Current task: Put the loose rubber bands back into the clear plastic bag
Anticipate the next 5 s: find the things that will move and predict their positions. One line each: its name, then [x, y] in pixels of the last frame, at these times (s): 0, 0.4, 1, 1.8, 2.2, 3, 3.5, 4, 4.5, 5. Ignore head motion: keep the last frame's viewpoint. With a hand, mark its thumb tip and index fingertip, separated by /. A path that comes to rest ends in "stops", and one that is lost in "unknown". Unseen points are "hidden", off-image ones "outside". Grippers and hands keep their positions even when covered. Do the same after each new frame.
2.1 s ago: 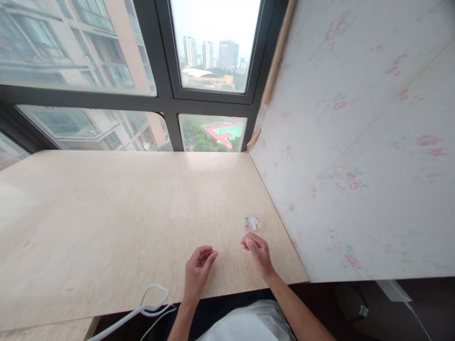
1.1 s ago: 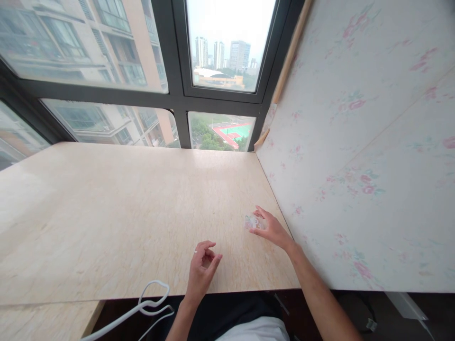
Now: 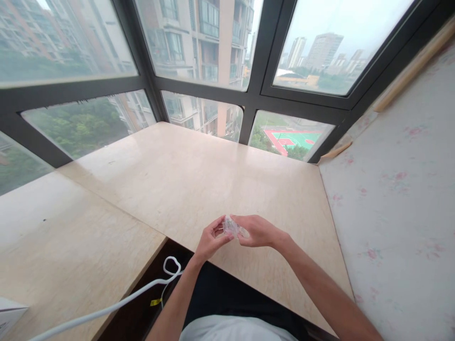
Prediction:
clear plastic container: [231, 227] [222, 230] [211, 228] [193, 221] [169, 205] [169, 181] [212, 195] [281, 234] [300, 242] [301, 246]
clear plastic lid: [235, 226] [226, 229] [216, 226] [223, 200] [236, 209] [243, 214] [259, 218] [323, 236] [325, 229] [323, 233]
bunch of colored rubber bands: [230, 228] [222, 231] [212, 228] [194, 222] [169, 206] [184, 191] stops
left hand: [232, 236]/[227, 216] [225, 239]/[222, 219] [215, 238]/[212, 217] [193, 228]/[186, 211] [160, 203]/[161, 196] [178, 178]/[167, 174] [215, 200]/[209, 184] [284, 248]/[285, 222] [294, 251]/[300, 228] [279, 244]/[279, 223]
right hand: [239, 237]/[228, 225] [232, 238]/[225, 233] [223, 236]/[217, 229] [224, 195]/[222, 195] [236, 204]/[234, 204] [245, 209]/[241, 208] [263, 212]/[259, 210] [326, 243]/[327, 237] [329, 238]/[332, 232] [321, 253]/[318, 260]

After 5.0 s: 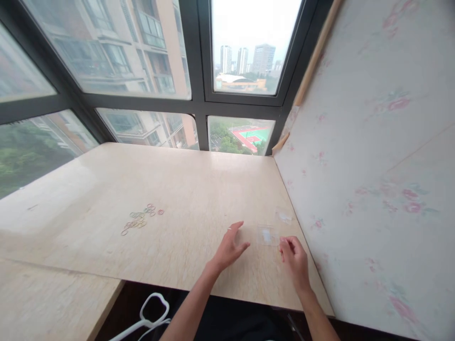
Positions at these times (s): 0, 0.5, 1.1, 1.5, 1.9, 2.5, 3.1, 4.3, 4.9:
bunch of colored rubber bands: [140, 219] [140, 219] [148, 214] [144, 214] [141, 215] [141, 215] [143, 217] [141, 215] [139, 215]
left hand: [247, 243]/[244, 223] [186, 230]/[187, 225] [147, 213]/[144, 215] [139, 203]/[138, 207] [128, 198]/[125, 201] [121, 195]/[121, 194] [141, 206]/[136, 200] [107, 209]/[111, 210] [128, 226]/[128, 225]
right hand: [282, 239]/[282, 247] [231, 260]/[239, 275] [227, 263]/[236, 276] [226, 263]/[235, 277] [226, 262]/[234, 276] [226, 263]/[235, 275] [225, 264]/[234, 277] [227, 265]/[235, 275] [224, 268]/[233, 278]

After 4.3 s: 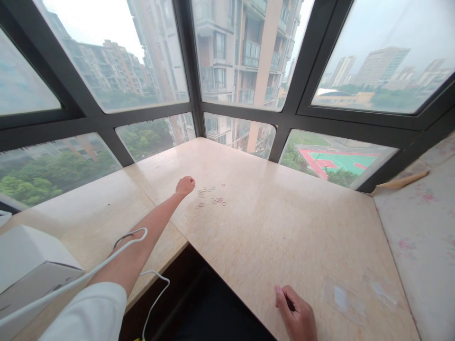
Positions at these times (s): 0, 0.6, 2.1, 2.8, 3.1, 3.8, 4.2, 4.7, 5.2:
left hand: [194, 183]/[195, 184] [200, 201]/[201, 200] [214, 201]/[218, 200] [271, 260]/[274, 261] [271, 260]/[274, 261] [272, 263]/[275, 264] [273, 263]/[276, 265] stops
right hand: [277, 291]/[283, 310] [275, 292]/[281, 311] [273, 291]/[280, 311] [279, 286]/[277, 311] [286, 286]/[281, 303] [293, 294]/[289, 307] [294, 301]/[292, 313] [295, 304]/[296, 319] [293, 298]/[294, 316]

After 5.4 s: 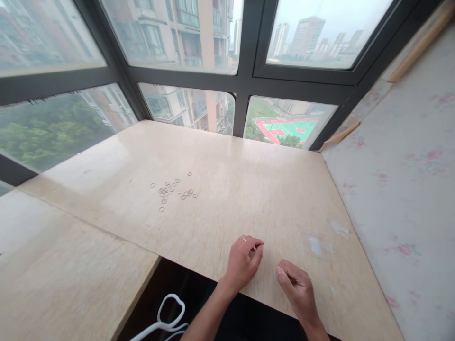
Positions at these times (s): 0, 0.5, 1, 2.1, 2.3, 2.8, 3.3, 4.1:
rubber band: [161, 209] [161, 209] [164, 212] [184, 208] [224, 210] [296, 227] [316, 234] hidden
left hand: [261, 247]/[265, 247] [242, 235]/[245, 234] [166, 214]/[167, 209] [186, 207]/[184, 213] [226, 211]/[220, 216] [291, 228]/[296, 231] [313, 234]/[315, 228] [311, 251]/[314, 224]
right hand: [279, 269]/[290, 288] [283, 266]/[280, 281] [281, 268]/[277, 280] [275, 268]/[274, 279] [276, 266]/[274, 278] [276, 266]/[276, 278] [278, 267]/[279, 280] [277, 267]/[279, 281]

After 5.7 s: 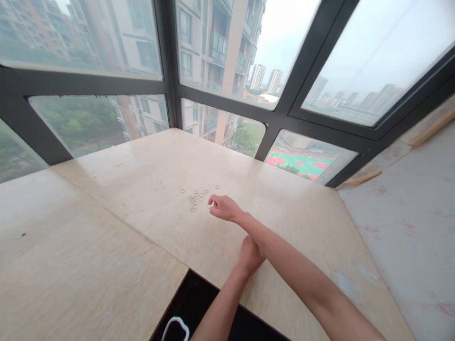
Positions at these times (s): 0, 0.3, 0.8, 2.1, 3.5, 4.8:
rubber band: hidden [203, 203] [206, 205] [354, 265] hidden hidden
rubber band: hidden hidden hidden hidden [192, 207] [247, 213]
left hand: [269, 246]/[268, 249] [269, 242]/[268, 242] [263, 245]/[266, 249] [267, 239]/[270, 239] [193, 209]/[194, 205] [246, 210]/[245, 213]
right hand: [214, 209]/[210, 206] [204, 204]/[201, 201] [210, 209]/[209, 209] [352, 262]/[352, 265] [331, 297]/[324, 295] [330, 295]/[322, 294]

